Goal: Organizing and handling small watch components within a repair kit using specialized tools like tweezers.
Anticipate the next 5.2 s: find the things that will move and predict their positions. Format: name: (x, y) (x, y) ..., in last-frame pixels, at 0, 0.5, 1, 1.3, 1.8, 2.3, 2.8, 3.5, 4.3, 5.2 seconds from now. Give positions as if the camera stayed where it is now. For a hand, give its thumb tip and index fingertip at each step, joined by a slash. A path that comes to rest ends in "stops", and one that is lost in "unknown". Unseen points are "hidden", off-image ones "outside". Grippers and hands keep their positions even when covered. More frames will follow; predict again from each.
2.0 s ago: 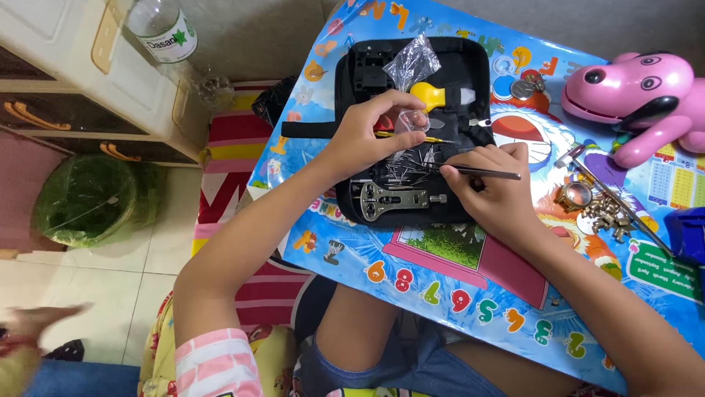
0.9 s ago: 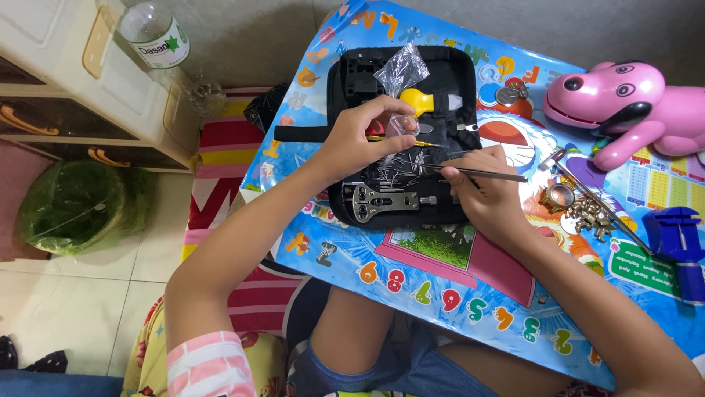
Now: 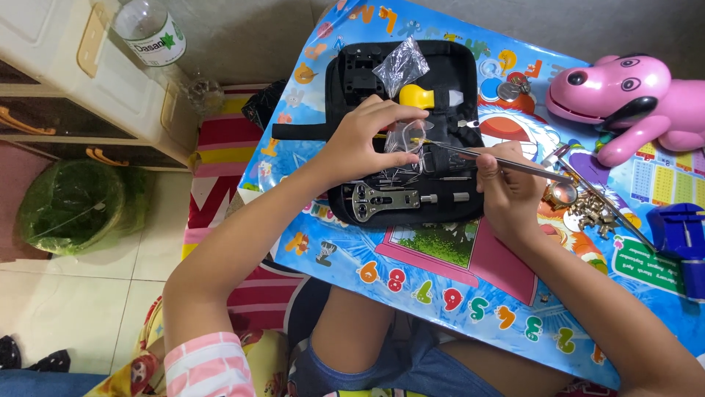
metal tweezers: (498, 161) (492, 175) (469, 198) (453, 203) (449, 203) (446, 199) (460, 206) (461, 185) (465, 174) (455, 200)
small clear plastic bag: (405, 141) (413, 155) (420, 166) (419, 167) (424, 168) (426, 167) (418, 160) (400, 123) (398, 119) (402, 123)
left hand: (419, 157)/(425, 114) (421, 178)/(437, 132) (423, 185)/(448, 147) (423, 183)/(451, 147) (421, 183)/(452, 151) (419, 183)/(452, 150) (419, 181)/(443, 136) (417, 145)/(411, 88) (413, 144)/(405, 86) (419, 143)/(412, 89)
right hand: (487, 150)/(466, 155) (464, 162)/(450, 163) (429, 178)/(435, 174) (436, 184)/(431, 177) (440, 186)/(434, 179) (431, 183)/(431, 178) (431, 182)/(431, 174) (430, 170)/(438, 173) (434, 173)/(443, 175) (430, 180)/(434, 181)

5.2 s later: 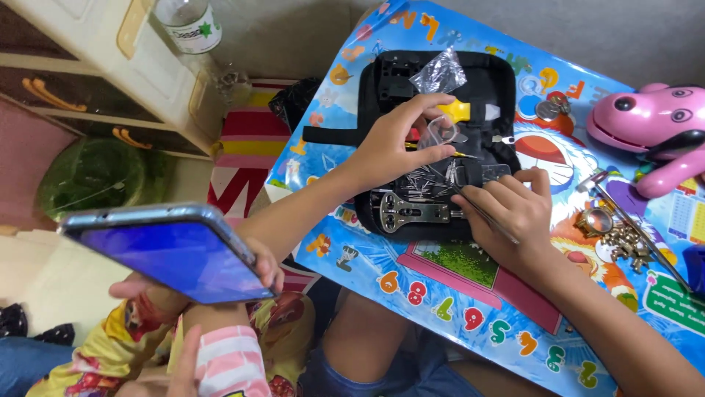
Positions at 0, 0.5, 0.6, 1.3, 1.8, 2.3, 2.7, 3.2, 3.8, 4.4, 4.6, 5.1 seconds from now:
metal tweezers: (486, 215) (479, 217) (483, 220) (544, 195) (507, 232) (499, 219) (515, 217) (521, 209) (492, 194) (490, 190) (489, 191) (484, 195)
small clear plastic bag: (438, 132) (434, 133) (437, 135) (447, 140) (466, 177) (461, 182) (463, 182) (455, 147) (446, 124) stops
left hand: (454, 154)/(453, 99) (451, 154)/(449, 98) (453, 157)/(451, 100) (452, 162)/(471, 114) (459, 186)/(492, 162) (460, 194)/(486, 154) (463, 191)/(482, 143) (466, 168)/(473, 113) (459, 143)/(454, 98) stops
right hand: (462, 192)/(466, 194) (457, 191)/(462, 195) (457, 191)/(464, 196) (518, 179)/(502, 188) (477, 195)/(481, 203) (483, 188)/(485, 193) (491, 196)/(489, 193) (499, 200)/(490, 191) (460, 181)/(469, 190) (461, 181)/(470, 189) (460, 180)/(469, 189) (457, 182)/(461, 190)

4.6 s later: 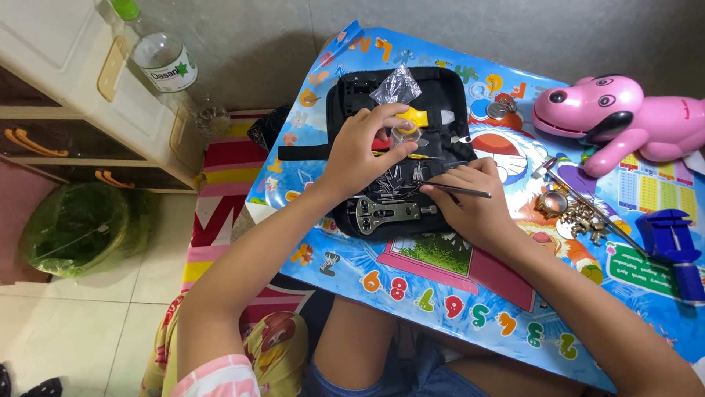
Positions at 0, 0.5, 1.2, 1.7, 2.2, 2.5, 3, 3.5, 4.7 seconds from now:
metal tweezers: (449, 189) (446, 192) (444, 183) (444, 184) (445, 184) (462, 178) (489, 163) (495, 164) (462, 184)
right hand: (422, 181)/(432, 189) (421, 183)/(425, 191) (417, 183)/(423, 189) (418, 182)/(423, 188) (420, 180)/(423, 191) (433, 173)/(433, 187) (473, 149)/(463, 177) (477, 152)/(467, 181) (430, 177)/(441, 195)

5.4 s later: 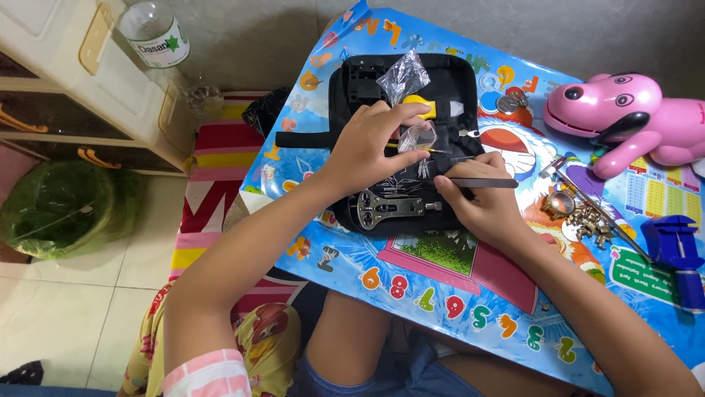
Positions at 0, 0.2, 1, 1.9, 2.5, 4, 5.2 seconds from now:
metal tweezers: (467, 182) (465, 183) (467, 183) (506, 167) (477, 182) (475, 185) (465, 184)
small clear plastic bag: (416, 137) (416, 136) (415, 137) (423, 151) (434, 165) (426, 159) (405, 124)
left hand: (425, 154)/(430, 109) (426, 154)/(430, 108) (426, 153)/(428, 110) (429, 171)/(439, 128) (429, 189)/(447, 144) (428, 183)/(444, 135) (424, 139)/(414, 104)
right hand: (433, 177)/(442, 193) (432, 178)/(441, 194) (435, 175)/(441, 192) (483, 154)/(464, 171) (443, 169)/(447, 183) (438, 173)/(450, 181) (440, 174)/(432, 170)

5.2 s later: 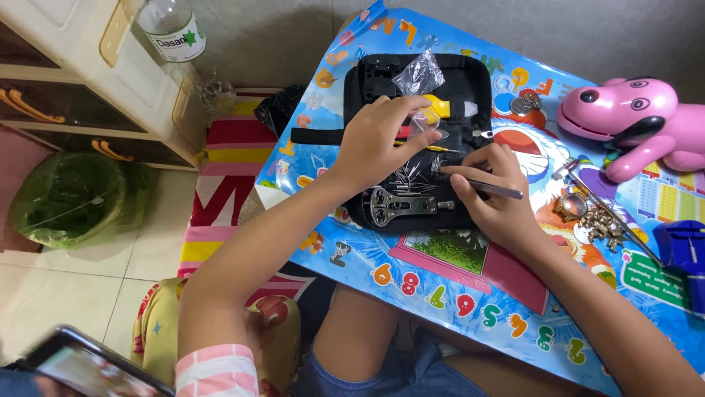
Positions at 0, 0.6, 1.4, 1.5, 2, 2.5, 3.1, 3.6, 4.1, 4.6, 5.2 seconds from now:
metal tweezers: (478, 184) (478, 190) (474, 189) (470, 190) (471, 191) (474, 190) (526, 198) (297, 289) hidden hidden (344, 312)
small clear plastic bag: (420, 124) (429, 136) (443, 154) (443, 155) (444, 155) (442, 153) (444, 147) (428, 146) (422, 146) (427, 148) (431, 143)
left hand: (438, 139)/(430, 103) (440, 153)/(439, 115) (443, 169)/(453, 132) (442, 171)/(454, 137) (440, 166)/(453, 138) (438, 163)/(451, 137) (439, 159)/(451, 134) (433, 159)/(442, 131) (427, 152)/(436, 132) (431, 155)/(438, 134) (436, 154)/(441, 122)
right hand: (453, 173)/(445, 170) (444, 176)/(445, 170) (436, 180)/(443, 176) (434, 181)/(443, 177) (436, 181)/(443, 178) (437, 181)/(442, 177) (470, 187)/(469, 188) (341, 249)/(291, 255) (321, 302)/(272, 278) (321, 288)/(274, 260) (377, 282)/(358, 286)

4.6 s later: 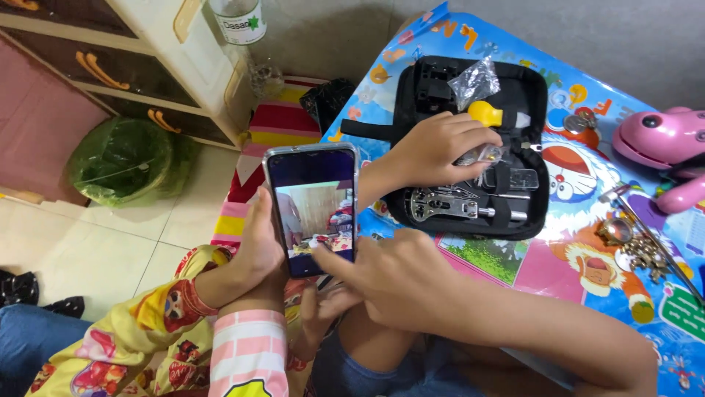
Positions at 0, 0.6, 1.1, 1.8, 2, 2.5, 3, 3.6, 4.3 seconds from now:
metal tweezers: hidden (382, 304) (500, 214) (509, 177) (501, 177) (554, 141) hidden hidden hidden
small clear plastic bag: (480, 156) (485, 152) (474, 157) (471, 161) (464, 163) (483, 170) (479, 164) (476, 162) (480, 168)
left hand: (484, 163)/(495, 143) (488, 163)/(500, 132) (491, 170)/(502, 139) (475, 147)/(502, 130) (476, 152)/(501, 133) (480, 194)/(509, 145) (485, 183)/(500, 143) (485, 175)/(502, 140) (486, 182)/(509, 140)
right hand: (360, 278)/(320, 244) (419, 280)/(400, 281) (487, 217)/(477, 211) (488, 188)/(481, 189) (487, 183)/(486, 175) (532, 152)/(543, 148) (515, 156)/(509, 139) (501, 181)/(486, 156) (502, 178)/(492, 169)

